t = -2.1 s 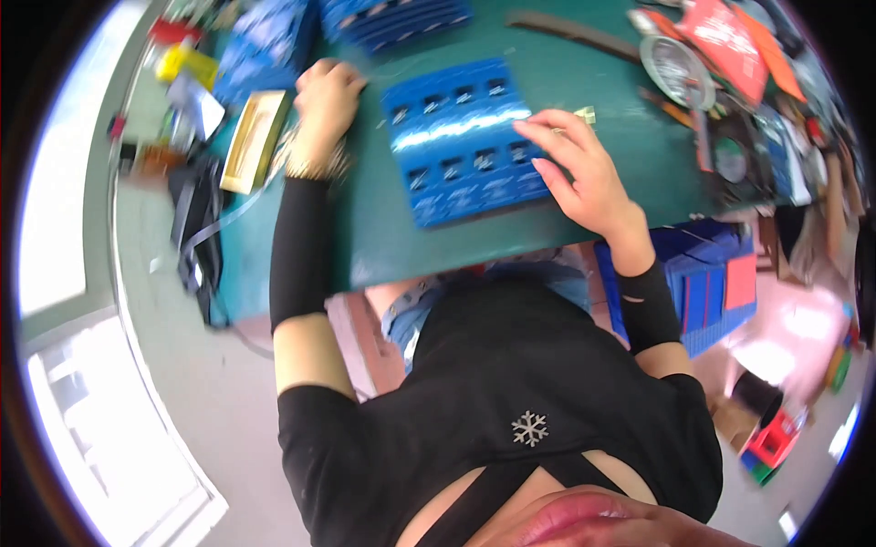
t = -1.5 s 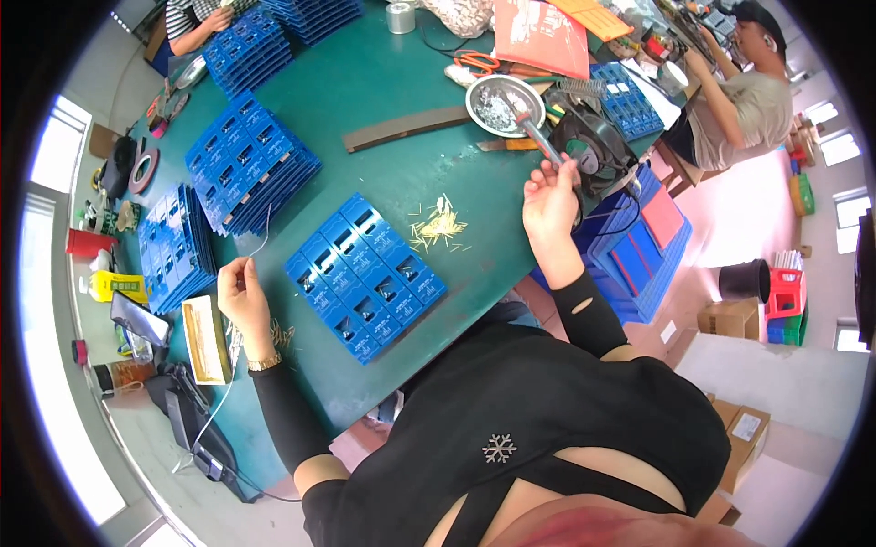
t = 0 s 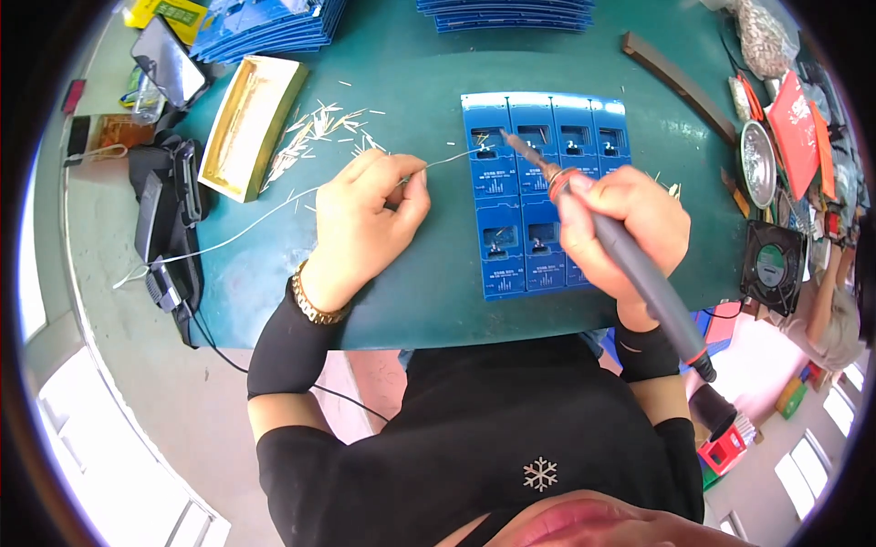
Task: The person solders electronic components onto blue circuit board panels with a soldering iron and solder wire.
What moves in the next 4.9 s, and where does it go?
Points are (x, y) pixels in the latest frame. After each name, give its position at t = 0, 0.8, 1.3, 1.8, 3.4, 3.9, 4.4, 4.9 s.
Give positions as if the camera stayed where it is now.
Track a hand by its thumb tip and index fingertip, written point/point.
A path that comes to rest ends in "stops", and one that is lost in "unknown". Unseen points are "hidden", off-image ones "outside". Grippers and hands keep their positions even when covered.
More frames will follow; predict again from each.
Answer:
gray and red soldering iron: (613, 243) (563, 241) (551, 248) (549, 250) (541, 265) (581, 256) (566, 254) (618, 236)
thin silver solder wire: (304, 193) (324, 190) (327, 192) (326, 192) (324, 191) (332, 198) (327, 200) (319, 200)
left hand: (414, 175)/(419, 170) (421, 195)/(421, 195) (418, 196)/(421, 198) (421, 199)/(422, 199) (424, 192)/(425, 192) (443, 193)/(444, 192) (440, 187)/(437, 189) (432, 181)/(430, 179)
right hand: (570, 193)/(584, 189) (533, 211)/(541, 197) (524, 222)/(528, 203) (520, 226)/(529, 205) (517, 229)/(523, 228) (548, 214)/(556, 201) (537, 206)/(545, 200) (565, 219)/(593, 172)

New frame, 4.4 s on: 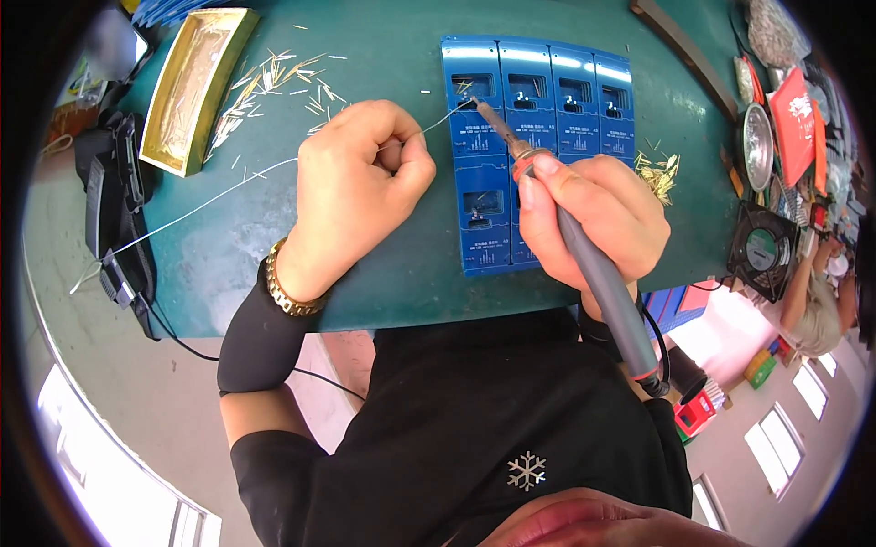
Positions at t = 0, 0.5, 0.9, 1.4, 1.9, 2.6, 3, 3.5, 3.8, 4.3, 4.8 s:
gray and red soldering iron: (571, 230) (636, 214) (674, 226) (624, 223) (601, 232) (630, 226) (604, 231) (637, 222) (618, 227) (699, 222) (668, 217)
thin silver solder wire: (278, 165) (267, 166) (305, 153) (314, 154) (308, 155) (304, 155) (304, 154) (308, 155) (309, 151) (333, 127) (343, 121)
left hand: (412, 142)/(410, 145) (403, 135)/(401, 133) (477, 126)/(476, 125) (469, 119)/(470, 120) (467, 118)/(467, 119) (467, 121)/(465, 120) (467, 119)/(467, 120) (475, 119)/(477, 116) (477, 113)/(479, 114) (507, 103)/(508, 101) (523, 102)/(528, 100)
right hand: (533, 168)/(546, 162) (570, 187)/(612, 136) (627, 159)/(651, 166) (571, 146)/(591, 149) (554, 157)/(575, 160) (585, 156)/(602, 159) (567, 163)/(581, 163) (592, 158)/(607, 152) (571, 161)/(587, 157) (662, 154)/(676, 154) (623, 149)/(638, 153)

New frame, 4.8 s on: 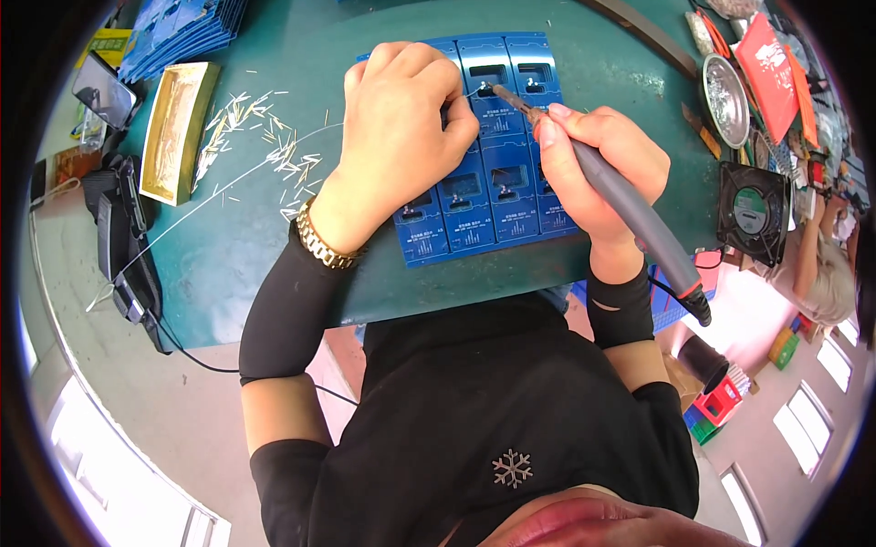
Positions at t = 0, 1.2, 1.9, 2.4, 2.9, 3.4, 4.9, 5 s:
gray and red soldering iron: (605, 179) (607, 183) (606, 187) (602, 184) (654, 157) (712, 150) (632, 181) (638, 180)
thin silver solder wire: (287, 146) (280, 156) (281, 154) (278, 154) (279, 153) (343, 150) (327, 160) (326, 161)
left hand: (446, 99)/(447, 96) (456, 98)/(452, 98) (454, 100)/(450, 100) (462, 96)/(458, 92) (450, 57)/(446, 58) (593, 111)/(594, 97) (467, 90)/(467, 92) (466, 90)/(465, 90)
right hand: (541, 119)/(556, 120) (546, 124)/(563, 123) (542, 132)/(556, 126) (545, 124)/(558, 126) (583, 115)/(613, 82) (645, 98)/(686, 65) (580, 123)/(583, 100) (583, 123)/(589, 100)

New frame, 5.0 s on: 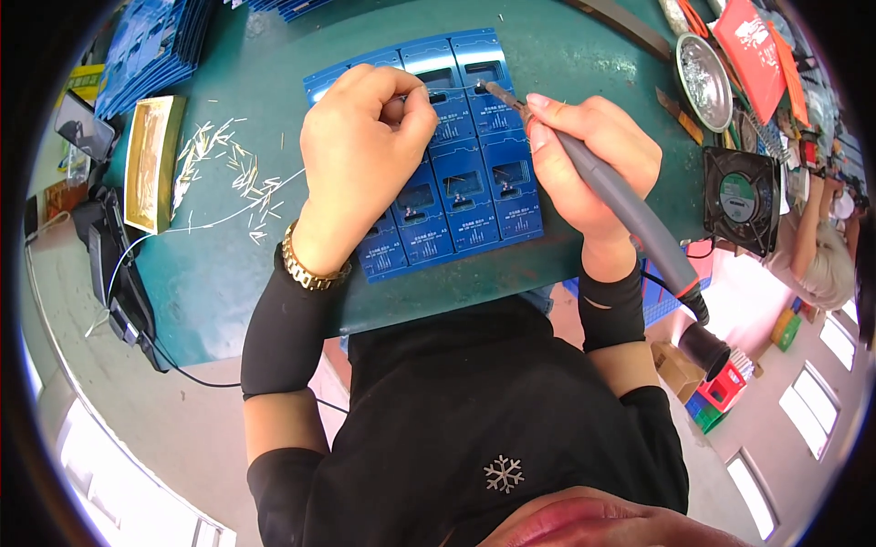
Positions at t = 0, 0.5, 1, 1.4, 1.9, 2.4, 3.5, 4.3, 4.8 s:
gray and red soldering iron: (600, 176) (612, 172) (617, 176) (610, 170) (621, 170) (607, 177) (609, 181) (687, 197) (491, 314)
thin silver solder wire: (283, 185) (281, 187) (283, 185) (285, 184) (286, 183) (286, 182) (289, 175) (241, 210) (223, 297)
left hand: (415, 97)/(414, 98) (417, 98)/(415, 97) (413, 97)/(411, 96) (414, 97)/(411, 96) (413, 97)/(410, 95) (412, 96)/(411, 96) (427, 96)/(429, 93) (371, 180)/(380, 166) (329, 260)/(322, 268)
right hand: (536, 120)/(538, 95) (542, 123)/(564, 121) (550, 126)/(566, 120) (544, 117)/(559, 115) (550, 119)/(563, 115) (541, 120)/(554, 115) (542, 122)/(559, 120) (658, 138)/(681, 126) (441, 268)/(443, 270)

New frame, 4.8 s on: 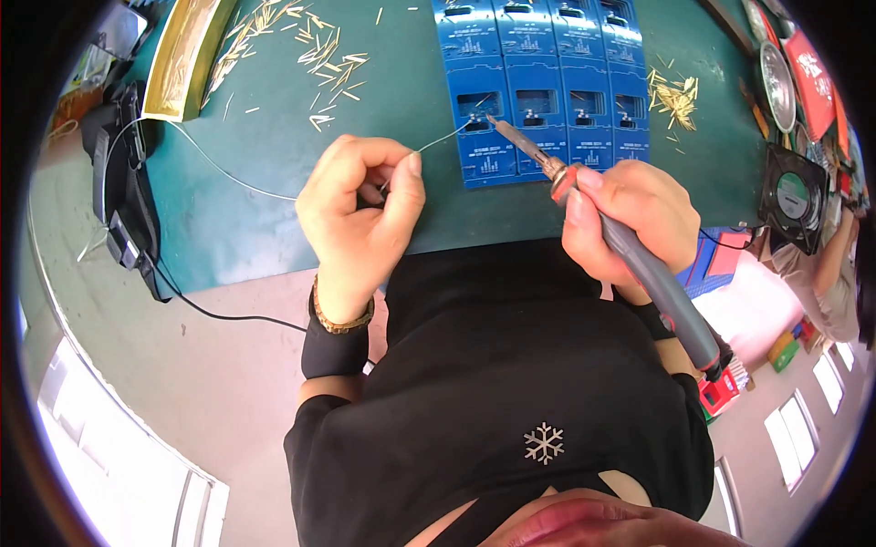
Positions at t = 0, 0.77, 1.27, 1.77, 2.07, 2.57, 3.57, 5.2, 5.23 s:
gray and red soldering iron: (620, 239) (570, 249) (567, 256) (577, 257) (576, 253) (586, 245) (603, 251) (637, 246) (637, 246)
thin silver solder wire: (260, 191) (272, 195) (273, 195) (274, 195) (275, 197) (273, 201) (277, 195) (305, 170) (307, 169)
left hand: (410, 160)/(402, 166) (416, 159)/(410, 163) (418, 161)/(412, 165) (423, 158)/(418, 164) (423, 154)/(419, 160) (419, 158)/(414, 161) (427, 169)/(420, 171) (477, 129)/(474, 127) (478, 129)/(474, 125)
right hand: (562, 182)/(579, 179) (529, 197)/(540, 190) (527, 205)/(539, 194) (535, 208)/(544, 194) (534, 202)/(542, 191) (543, 200)/(554, 184) (561, 217)/(573, 203) (597, 200)/(618, 189) (596, 199)/(617, 187)

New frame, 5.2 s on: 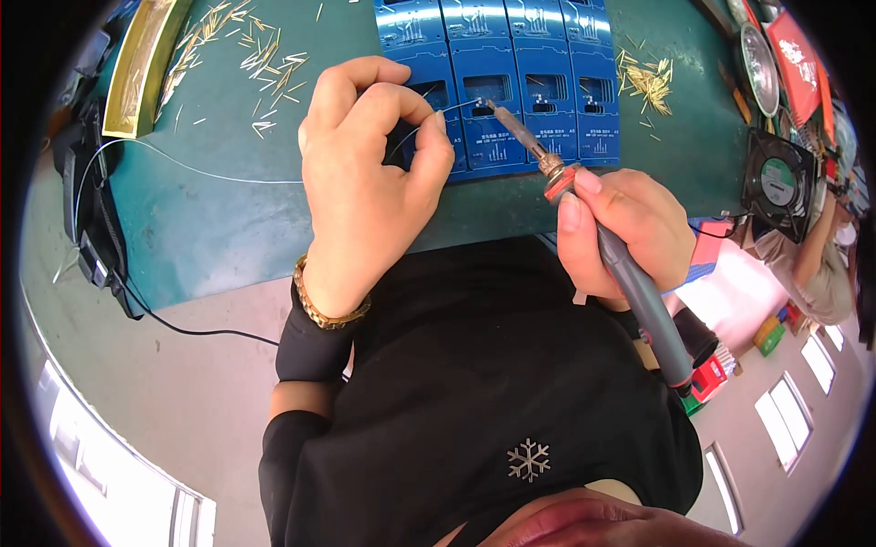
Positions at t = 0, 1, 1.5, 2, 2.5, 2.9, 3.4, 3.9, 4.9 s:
gray and red soldering iron: (606, 243) (618, 230) (591, 246) (584, 247) (605, 241) (597, 245) (643, 221) (684, 194) (652, 238)
thin silver solder wire: (246, 181) (248, 180) (249, 180) (248, 181) (258, 176) (253, 180) (235, 176) (331, 177) (290, 167)
left hand: (426, 124)/(420, 120) (426, 129)/(419, 130) (431, 132)/(423, 130) (433, 137)/(426, 134) (450, 132)/(441, 133) (442, 128)/(434, 131) (439, 125)/(430, 126) (539, 173)/(564, 158) (441, 133)/(448, 139)
right hand: (559, 192)/(580, 178) (567, 185)/(589, 167) (544, 196)/(557, 183) (546, 197)/(561, 188) (559, 192)/(571, 176) (547, 194)/(564, 192) (586, 201)/(620, 153) (612, 159)/(646, 143) (616, 181)/(622, 175)

